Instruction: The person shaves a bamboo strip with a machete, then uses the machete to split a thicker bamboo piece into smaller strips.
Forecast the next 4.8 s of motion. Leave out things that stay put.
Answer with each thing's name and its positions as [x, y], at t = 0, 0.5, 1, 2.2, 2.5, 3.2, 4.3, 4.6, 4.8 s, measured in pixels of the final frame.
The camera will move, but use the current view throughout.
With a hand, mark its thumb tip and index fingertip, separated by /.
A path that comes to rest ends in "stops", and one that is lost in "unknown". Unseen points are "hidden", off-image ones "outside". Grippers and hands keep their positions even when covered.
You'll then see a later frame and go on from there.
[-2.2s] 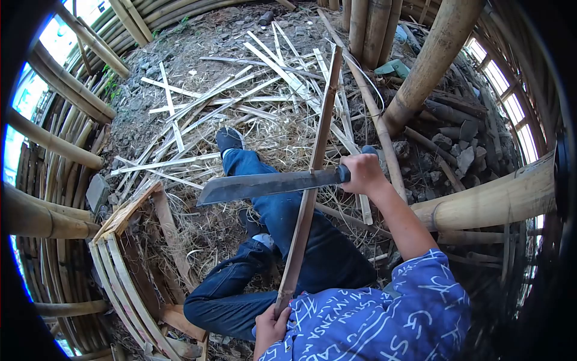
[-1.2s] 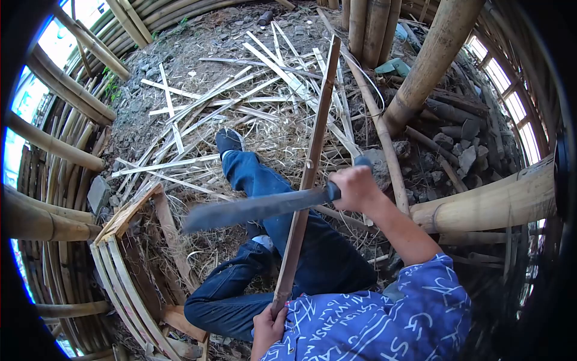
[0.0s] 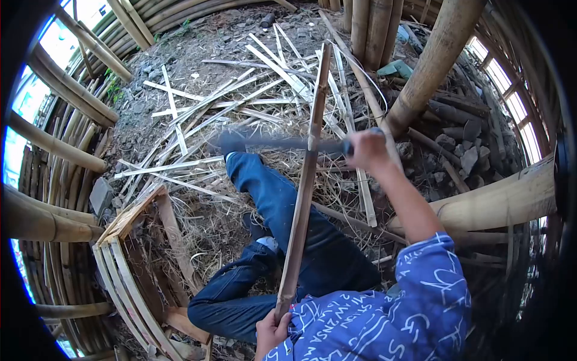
machete with dark handle: [302, 143] [301, 114] [306, 107] hidden hidden [304, 120] [262, 228] [266, 225] [275, 224]
long bamboo strip: [309, 171] [298, 170] [314, 175] hidden hidden [294, 162] [309, 149] stops
right hand: [347, 153]/[347, 147] [353, 128]/[353, 123] [354, 118]/[355, 114] unknown

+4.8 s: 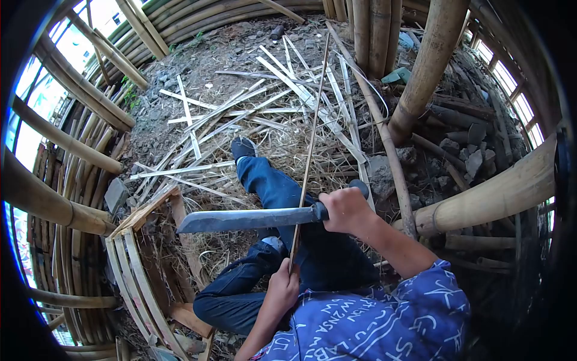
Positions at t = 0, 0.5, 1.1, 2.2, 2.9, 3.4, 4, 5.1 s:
machete with dark handle: [275, 217] [290, 154] [308, 83] [342, 73] [364, 92] [354, 129] [365, 139] [275, 229]
long bamboo strip: [310, 152] [311, 154] [312, 158] [317, 179] [322, 174] [339, 160] [317, 155] [317, 153]
left hand: [296, 263]/[295, 270] [297, 267]/[296, 271] [296, 278]/[293, 280] [290, 303]/[289, 292] [283, 311]/[282, 296] [294, 286]/[301, 289] [292, 274]/[294, 277] [299, 261]/[296, 264]
right hand: [327, 214]/[329, 205] [342, 166]/[343, 161] [349, 103]/[352, 99] [366, 97]/[371, 93] [370, 113]/[378, 114] [350, 174]/[352, 177] [347, 182]/[349, 183] [330, 225]/[334, 218]

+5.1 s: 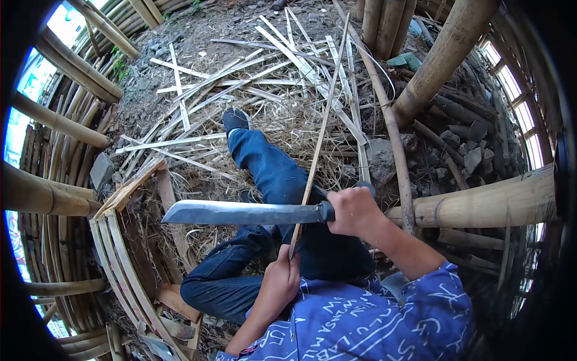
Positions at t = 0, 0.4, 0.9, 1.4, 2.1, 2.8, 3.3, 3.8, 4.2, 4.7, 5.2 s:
machete with dark handle: [270, 214] [281, 165] [316, 80] [335, 46] [360, 52] [382, 96] [266, 185] [266, 211] [276, 163] [275, 154] [325, 69]
long bamboo strip: [323, 131] [318, 133] [322, 145] [324, 153] [329, 159] [324, 142] [321, 130] [316, 135] [314, 137] [311, 138] [319, 158]
left hand: [297, 252]/[293, 253] [297, 256]/[291, 254] [296, 268]/[288, 269] [291, 283]/[283, 281] [287, 293]/[278, 281] [278, 276]/[274, 278] [294, 251]/[294, 260] [295, 250]/[298, 258] [297, 254]/[295, 258] [294, 257]/[293, 261] [285, 290]/[288, 293]
right hand: [332, 212]/[337, 205] [346, 171]/[350, 165] [365, 110]/[368, 107] [362, 75]/[369, 72] [367, 74]/[376, 75] [364, 124]/[364, 128] [333, 202]/[336, 195] [327, 208]/[330, 197] [338, 172]/[342, 164] [336, 154]/[339, 148] [360, 96]/[365, 94]

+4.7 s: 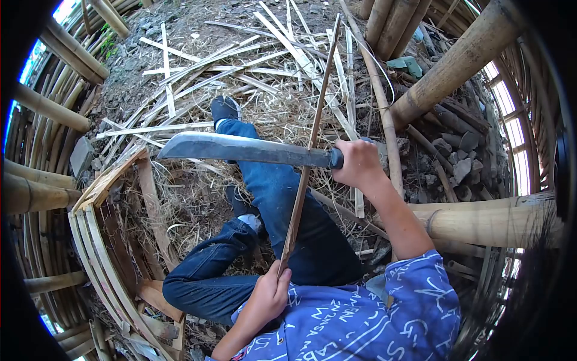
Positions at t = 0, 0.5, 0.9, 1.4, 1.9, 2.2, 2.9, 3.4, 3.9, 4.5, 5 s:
machete with dark handle: [270, 153] [330, 65] [331, 83] [272, 190] [293, 141] [287, 142] [318, 73] [324, 71] [322, 77] [335, 88] [336, 83]
long bamboo strip: [313, 140] [317, 160] [320, 160] [321, 153] [318, 156] [314, 154] [310, 164] [311, 160] [310, 164] stops
left hand: [289, 267]/[286, 270] [277, 299]/[280, 301] [276, 293]/[279, 301] [282, 279]/[284, 289] [287, 280]/[285, 288] [286, 281]/[286, 283] [279, 296]/[281, 297] [277, 294]/[281, 299] [278, 298]/[280, 302] [280, 301]/[281, 306] [274, 304]/[278, 307]
right hand: [337, 158]/[341, 152] [364, 98]/[369, 96] [358, 126]/[359, 122] [335, 212]/[335, 202] [348, 167]/[351, 162] [346, 160]/[346, 152] [352, 106]/[356, 105] [354, 106]/[354, 107] [357, 108]/[358, 106] [365, 121]/[368, 123] [369, 117]/[371, 116]

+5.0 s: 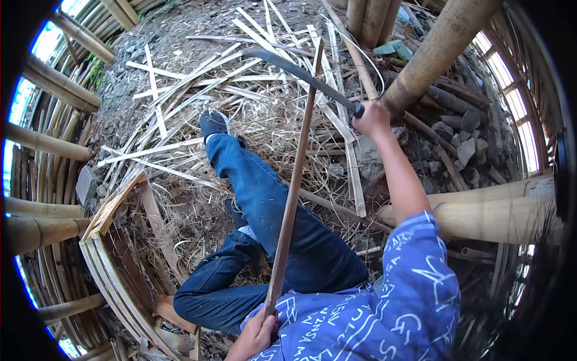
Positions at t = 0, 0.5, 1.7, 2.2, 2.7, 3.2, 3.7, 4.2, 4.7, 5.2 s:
machete with dark handle: [316, 82] [287, 110] [403, 109] [337, 116] [288, 136] [276, 135] [280, 138] [281, 138] [256, 167] [261, 189]
long bamboo strip: [298, 174] [288, 168] [204, 166] [268, 170] [279, 161] [273, 159] [310, 157] [310, 166] [309, 155] [310, 159]
left hand: [272, 315]/[277, 317] [268, 317]/[270, 307] [239, 315]/[247, 321] [262, 302]/[261, 299] [277, 306]/[262, 301] [281, 305]/[268, 306] [288, 299]/[280, 307] [284, 295]/[268, 294] [277, 287]/[269, 283] [281, 283]/[271, 279]
right hand: [356, 112]/[358, 111] [342, 127]/[345, 124] [390, 167]/[389, 162] [341, 202]/[341, 194] [331, 201]/[335, 196] [306, 192]/[319, 193] [321, 194]/[331, 192] [318, 198]/[327, 196] [323, 209]/[330, 203] [325, 206]/[333, 202]

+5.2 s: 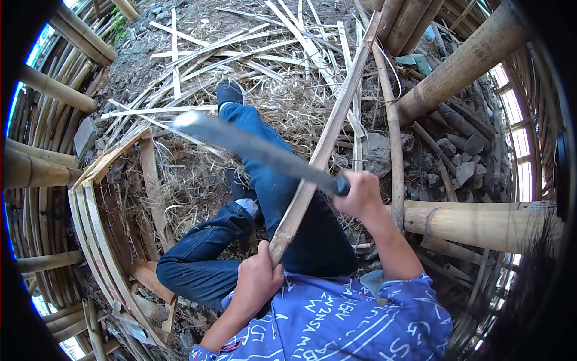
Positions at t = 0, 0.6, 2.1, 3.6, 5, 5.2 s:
machete with dark handle: [275, 158] [322, 65] [260, 179] [279, 130] [347, 40] [361, 35]
long bamboo strip: [329, 137] [322, 142] [319, 123] [321, 136] [321, 154] [326, 158]
left hand: [278, 257]/[269, 251] [276, 271]/[265, 262] [286, 248]/[282, 246] [278, 266]/[272, 263] [273, 285]/[262, 277] [265, 283]/[264, 278]
right hand: [334, 185]/[343, 183] [359, 103]/[363, 104] [329, 196]/[333, 188] [342, 164]/[343, 158] [368, 74]/[375, 75] [374, 69]/[382, 72]

